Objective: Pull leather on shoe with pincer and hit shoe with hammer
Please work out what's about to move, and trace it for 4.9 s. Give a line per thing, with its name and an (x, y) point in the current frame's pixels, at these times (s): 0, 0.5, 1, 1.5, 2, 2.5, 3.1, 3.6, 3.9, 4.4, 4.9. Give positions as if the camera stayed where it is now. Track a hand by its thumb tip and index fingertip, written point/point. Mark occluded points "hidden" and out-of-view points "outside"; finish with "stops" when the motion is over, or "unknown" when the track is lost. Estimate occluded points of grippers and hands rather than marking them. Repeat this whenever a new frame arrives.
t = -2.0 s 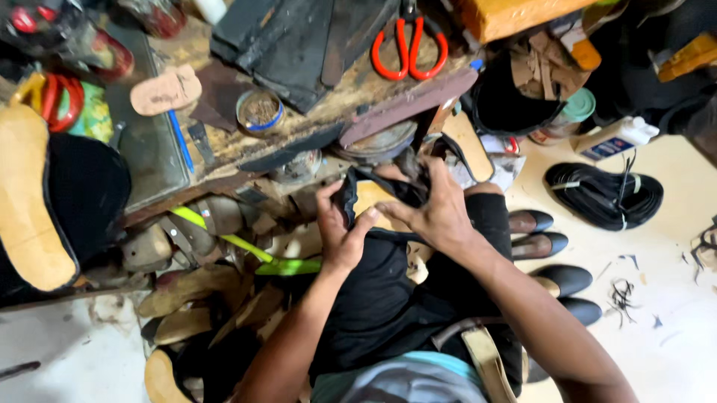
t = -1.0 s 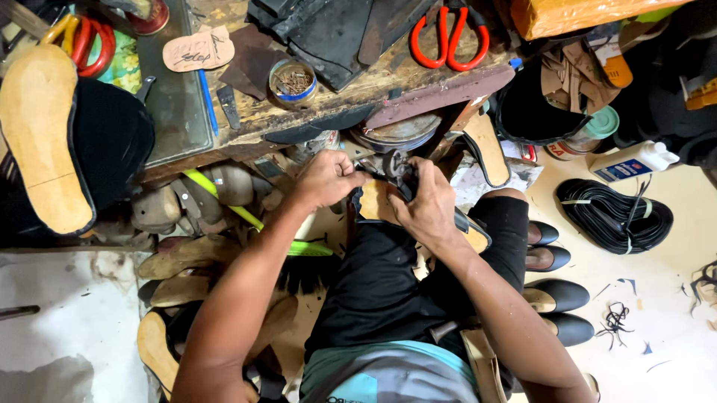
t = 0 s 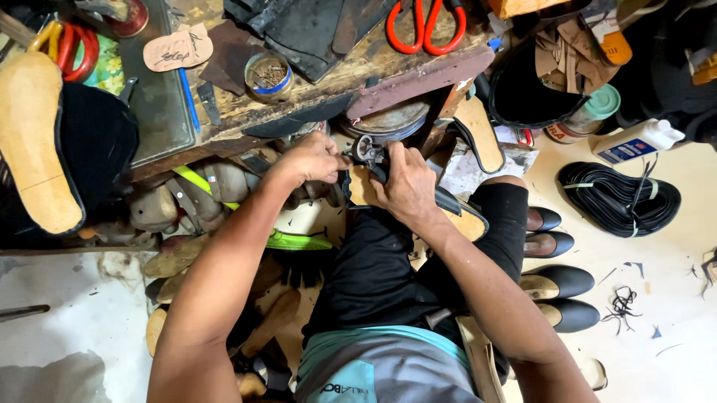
black leather shoe on a last with tan insole: (406, 201) (404, 202) (404, 202) (403, 203) (402, 202) (404, 202) (405, 202) (402, 203) (402, 204) (400, 200) (413, 187)
black-handled metal pincer: (375, 165) (375, 166) (375, 165) (372, 166) (373, 165) (373, 166) (374, 165) (374, 167) (377, 170) (387, 167) (461, 142)
left hand: (344, 169)/(340, 167) (341, 170)/(339, 170) (343, 168)/(341, 174) (341, 172)/(341, 177) (339, 168)/(332, 174) (350, 172)/(339, 178) (341, 177)/(339, 180) (345, 174)/(334, 183) (337, 178)/(336, 185) (346, 180)/(337, 173) (375, 163)/(379, 138)
right hand: (372, 184)/(388, 148) (372, 182)/(387, 150) (372, 179)/(386, 150) (371, 179)/(386, 151) (369, 178)/(385, 149) (369, 180)/(385, 151) (370, 179)/(386, 150) (368, 181)/(386, 151) (367, 179)/(386, 152) (374, 175)/(392, 150) (432, 153)/(452, 138)

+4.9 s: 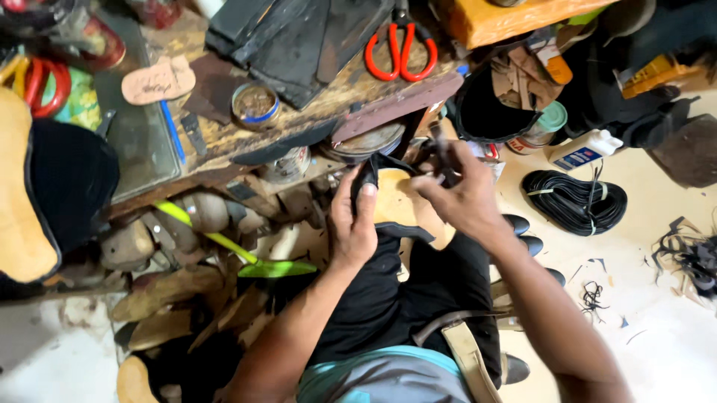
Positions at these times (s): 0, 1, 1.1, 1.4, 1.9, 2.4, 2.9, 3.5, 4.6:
black leather shoe on a last with tan insole: (403, 205) (461, 220) (455, 220) (454, 227) (448, 229) (438, 233) (441, 237) (475, 226) (445, 239)
black-handled metal pincer: (445, 160) (482, 230) (472, 232) (473, 228) (472, 231) (460, 238) (455, 242) (496, 236) (469, 250)
left hand: (366, 185)/(368, 161) (457, 216)/(469, 181) (448, 216)/(460, 180) (443, 209)/(460, 181) (433, 208)/(451, 183) (427, 217)/(448, 191) (433, 223)/(451, 199) (470, 222)/(485, 185) (444, 230)/(462, 204)
right hand: (418, 172)/(436, 157) (504, 247)/(496, 218) (486, 245)/(480, 215) (503, 239)/(488, 213) (500, 239)/(490, 208) (491, 240)/(488, 216) (491, 265)/(478, 230) (494, 264)/(501, 271) (488, 250)/(487, 228)

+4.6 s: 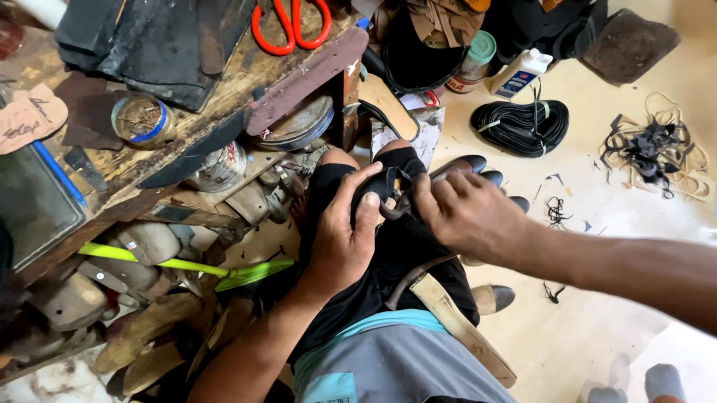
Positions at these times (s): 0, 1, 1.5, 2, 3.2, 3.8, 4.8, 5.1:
black-handled metal pincer: (410, 206) (405, 216) (404, 219) (397, 215) (427, 201) (403, 209) (401, 214) (397, 222)
left hand: (375, 195)/(388, 162) (366, 206)/(380, 176) (365, 208)/(377, 174) (356, 194)/(366, 166) (389, 203)/(390, 162) (359, 195)/(372, 166) (357, 192)/(367, 163) (359, 201)/(358, 162)
right hand: (428, 201)/(422, 179) (430, 211)/(415, 188) (425, 213)/(413, 186) (416, 224)/(405, 197) (441, 243)/(443, 232) (424, 204)/(410, 176) (425, 211)/(411, 188) (416, 224)/(405, 196)

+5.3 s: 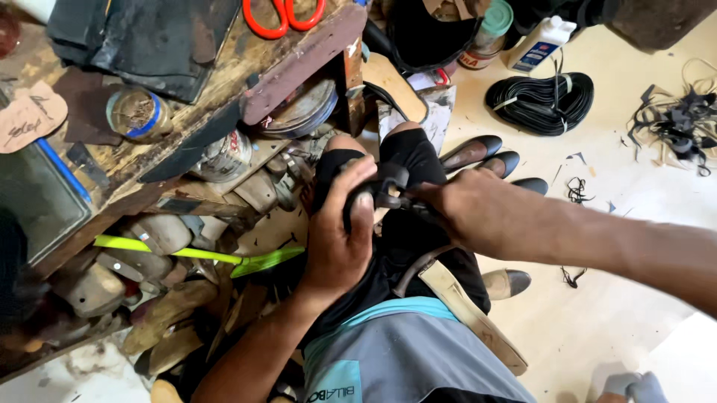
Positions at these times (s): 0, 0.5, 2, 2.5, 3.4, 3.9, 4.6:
black leather shoe on a last with tan insole: (378, 200) (378, 197) (375, 194) (377, 191) (348, 180) (371, 179) (396, 201)
black-handled metal pincer: (412, 205) (409, 205) (395, 215) (394, 218) outside (306, 3) (306, 3)
cobbler's hammer with pale wooden handle: (454, 299) (454, 299) (454, 299) (454, 299) (454, 299) (454, 299) (495, 254)
left hand: (364, 190)/(370, 152) (363, 195)/(362, 157) (357, 198)/(354, 161) (360, 193)/(360, 160) (326, 180)/(321, 158) (372, 151)/(369, 132) (403, 183)/(395, 168)
right hand: (432, 200)/(420, 178) (421, 208)/(416, 193) (414, 230)/(404, 214) (415, 228)/(401, 209) (298, 24)/outside (376, 223)/(391, 175) (487, 276)/(489, 260)

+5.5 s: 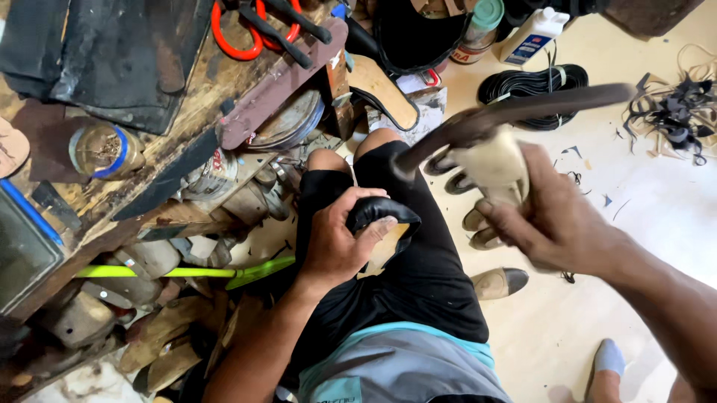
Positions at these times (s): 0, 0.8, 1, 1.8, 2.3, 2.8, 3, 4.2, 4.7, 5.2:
black leather shoe on a last with tan insole: (383, 233) (390, 232) (389, 233) (409, 232) (425, 225) (431, 224) (434, 226) (421, 209) (431, 215) (424, 200)
cobbler's hammer with pale wooden handle: (499, 174) (468, 177) (467, 204) (559, 229) (542, 207) (539, 207) (538, 211) (513, 204) (527, 196) (485, 231)
left hand: (392, 218)/(384, 196) (402, 218)/(389, 196) (401, 212)/(388, 189) (446, 207)/(443, 184) (447, 213)/(442, 189) (448, 223)/(439, 198) (447, 227)/(441, 202) (435, 209)/(439, 187) (441, 213)/(449, 194) (435, 211)/(446, 189)
right hand: (479, 220)/(475, 172) (479, 216)/(461, 178) (469, 229)/(469, 177) (525, 212)/(533, 180) (507, 198)/(497, 186) (498, 205)/(494, 204) (490, 211)/(485, 203) (479, 204)/(472, 188) (486, 200)/(480, 199) (456, 232)/(462, 195)

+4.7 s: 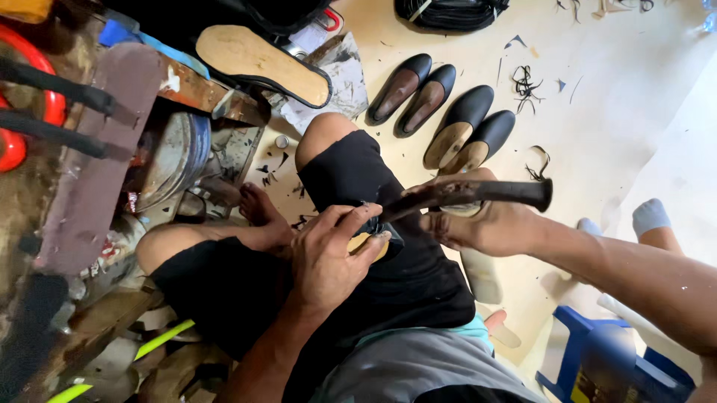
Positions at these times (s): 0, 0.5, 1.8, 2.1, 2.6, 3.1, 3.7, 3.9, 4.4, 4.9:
black leather shoe on a last with tan insole: (367, 238) (355, 219) (333, 233) (320, 249) (257, 297) (252, 296) (234, 301) (251, 301) (240, 293) (238, 282)
cobbler's hammer with pale wooden handle: (466, 215) (433, 264) (436, 238) (405, 263) (454, 235) (282, 287) (293, 307) (201, 354) (176, 354) (257, 378)
left hand: (380, 228)/(380, 207) (373, 224)/(375, 198) (352, 225)/(331, 195) (337, 215)/(318, 183) (174, 309)/(154, 288) (229, 303)/(181, 288) (217, 305)/(189, 300) (213, 300)/(184, 285) (221, 296)/(189, 287) (226, 292)/(188, 287)
right hand: (420, 218)/(414, 217) (401, 255)/(396, 205) (387, 240)/(375, 218) (368, 253)/(357, 211) (446, 244)/(438, 154) (303, 313)/(309, 290) (270, 326)/(250, 327) (214, 362)/(194, 348) (224, 372)/(195, 360) (244, 392)/(178, 347)

